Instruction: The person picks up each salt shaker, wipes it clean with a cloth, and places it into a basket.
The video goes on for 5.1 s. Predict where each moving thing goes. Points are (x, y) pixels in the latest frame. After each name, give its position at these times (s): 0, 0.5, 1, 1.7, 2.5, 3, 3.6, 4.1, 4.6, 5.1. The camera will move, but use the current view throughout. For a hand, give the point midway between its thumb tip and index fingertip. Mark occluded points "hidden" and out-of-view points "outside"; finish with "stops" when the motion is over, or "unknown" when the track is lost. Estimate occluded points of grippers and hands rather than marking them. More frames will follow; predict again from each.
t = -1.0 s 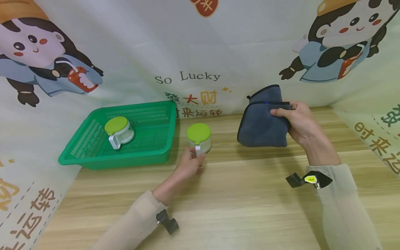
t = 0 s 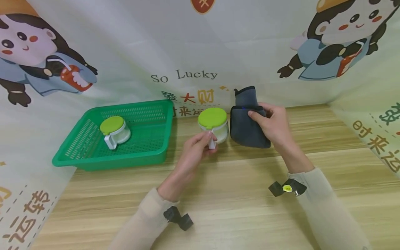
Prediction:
salt shaker with green lid: (213, 126) (210, 114) (207, 111) (207, 110) (208, 109) (209, 109) (208, 109) (210, 110) stops
dark blue cloth: (249, 122) (231, 123) (229, 120) (226, 118) (228, 116) (227, 118) (227, 117) (231, 116) (231, 115) (235, 116)
left hand: (208, 136) (208, 125) (206, 124) (204, 123) (204, 124) (204, 124) (204, 124) (205, 125) (199, 125) (197, 125)
right hand: (240, 110) (218, 123) (217, 123) (215, 126) (218, 124) (214, 127) (218, 125) (222, 122) (223, 121) (227, 118)

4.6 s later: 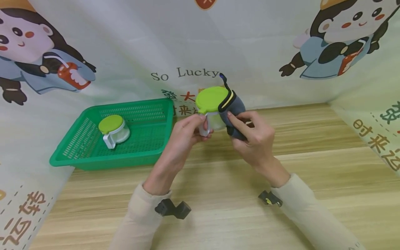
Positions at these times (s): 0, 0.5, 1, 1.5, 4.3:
salt shaker with green lid: (212, 108) (214, 110) (220, 112) (223, 117) (243, 141)
dark blue cloth: (233, 114) (237, 115) (244, 124) (247, 127) (264, 149)
left hand: (201, 124) (198, 124) (201, 127) (202, 132) (209, 141)
right hand: (225, 120) (229, 117) (234, 110) (234, 111) (243, 125)

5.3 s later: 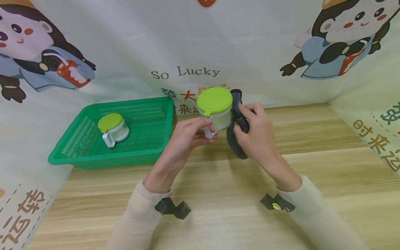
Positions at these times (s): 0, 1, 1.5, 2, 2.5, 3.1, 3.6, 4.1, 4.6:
dark blue cloth: (238, 124) (229, 116) (227, 114) (226, 116) (227, 113) (230, 113) (233, 114) (234, 115) (231, 113)
right hand: (229, 114) (218, 124) (214, 124) (214, 126) (218, 122) (219, 122) (224, 119) (224, 119) (221, 121)

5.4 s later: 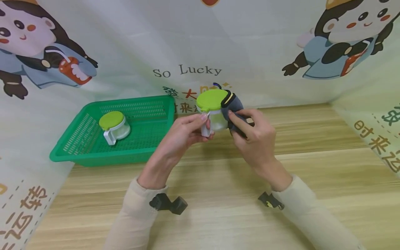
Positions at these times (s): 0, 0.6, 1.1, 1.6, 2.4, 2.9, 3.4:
salt shaker with green lid: (213, 109) (214, 108) (217, 109) (215, 108) (212, 107) (179, 107) (144, 116)
dark blue cloth: (234, 112) (233, 114) (240, 114) (236, 112) (233, 112) (256, 121) (272, 140)
left hand: (204, 122) (205, 122) (205, 122) (205, 121) (201, 122) (167, 119) (141, 116)
right hand: (223, 120) (223, 121) (231, 115) (227, 118) (225, 119) (252, 104) (264, 119)

